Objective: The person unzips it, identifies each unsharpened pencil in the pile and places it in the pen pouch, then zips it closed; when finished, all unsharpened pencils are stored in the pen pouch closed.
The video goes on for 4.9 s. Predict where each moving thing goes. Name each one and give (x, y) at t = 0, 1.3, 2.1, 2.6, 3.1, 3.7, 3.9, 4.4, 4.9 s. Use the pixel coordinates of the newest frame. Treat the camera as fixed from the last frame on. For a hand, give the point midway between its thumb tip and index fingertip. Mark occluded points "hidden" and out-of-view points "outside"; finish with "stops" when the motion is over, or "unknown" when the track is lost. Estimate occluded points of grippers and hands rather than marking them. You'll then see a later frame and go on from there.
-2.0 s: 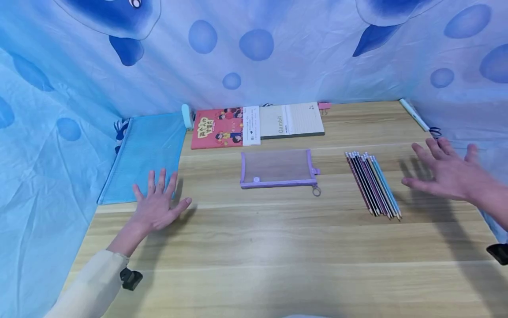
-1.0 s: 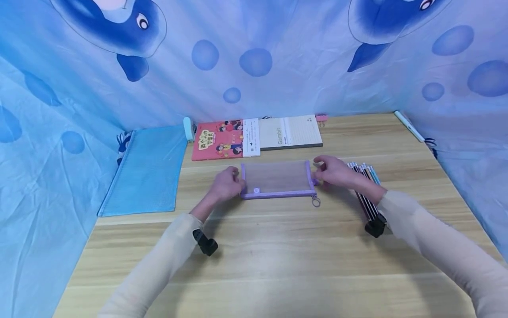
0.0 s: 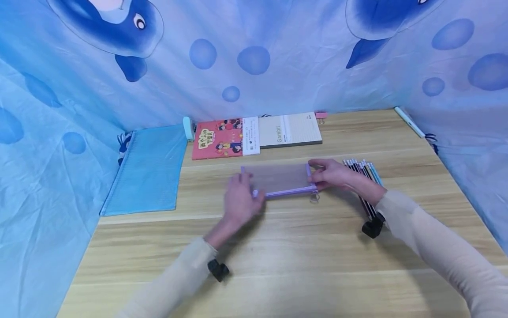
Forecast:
left hand: (256, 185) (307, 191) (308, 190) (310, 193) (304, 195) (279, 199) (265, 201) (243, 201) (235, 203)

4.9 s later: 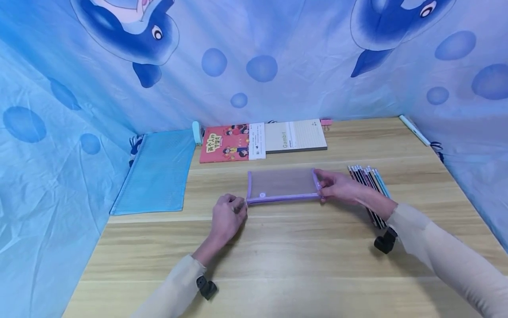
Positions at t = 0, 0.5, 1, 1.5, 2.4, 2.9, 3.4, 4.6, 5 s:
purple mesh pen pouch: (283, 185) (282, 187) (281, 189) (279, 192) (273, 198) (270, 201) stops
dark unsharpened pencil: hidden hidden hidden hidden hidden hidden hidden (358, 185) (322, 183)
left hand: (241, 205) (241, 207) (258, 203) (281, 204) (274, 196) stops
right hand: (314, 182) (312, 183) (310, 183) (308, 183) (357, 179) (358, 183) (358, 186) (353, 171) (326, 170)

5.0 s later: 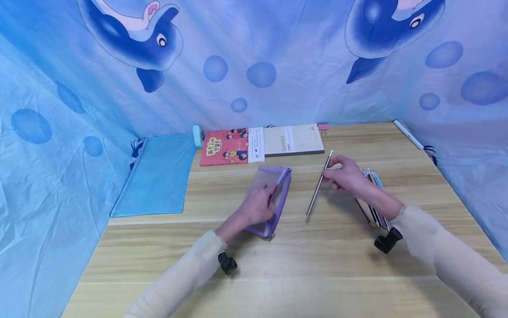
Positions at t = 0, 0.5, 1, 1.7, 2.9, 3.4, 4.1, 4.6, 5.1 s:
dark unsharpened pencil: (319, 184) (291, 191) (280, 194) (276, 190) hidden hidden hidden hidden hidden
dark unsharpened pencil: hidden hidden hidden hidden hidden hidden hidden (365, 195) (337, 182)
right hand: (324, 172) (295, 181) (281, 189) (279, 186) (363, 184) (363, 188) (362, 188) (359, 186) (337, 175)

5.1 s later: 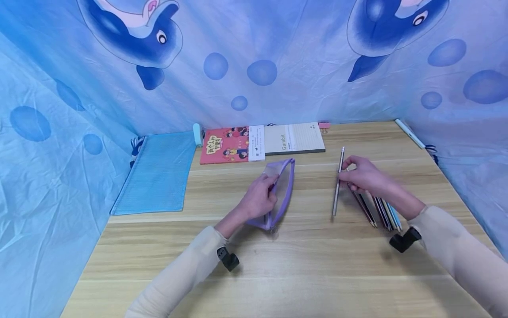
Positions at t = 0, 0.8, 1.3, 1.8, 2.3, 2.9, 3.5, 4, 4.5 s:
dark unsharpened pencil: (338, 182) (285, 185) (282, 189) hidden hidden hidden hidden hidden hidden
pink unsharpened pencil: hidden hidden hidden hidden hidden hidden hidden (372, 193) (350, 187)
right hand: (338, 174) (286, 181) (281, 186) (304, 177) (363, 184) (369, 190) (365, 189) (365, 183) (350, 175)

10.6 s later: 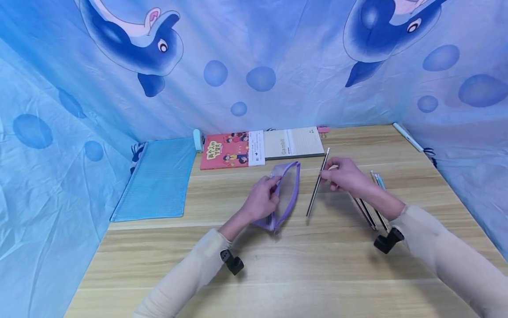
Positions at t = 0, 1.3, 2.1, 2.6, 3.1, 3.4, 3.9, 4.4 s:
dark unsharpened pencil: (318, 183) (283, 194) hidden hidden hidden hidden hidden hidden
right hand: (320, 174) (283, 189) (320, 173) (361, 178) (377, 188) stops

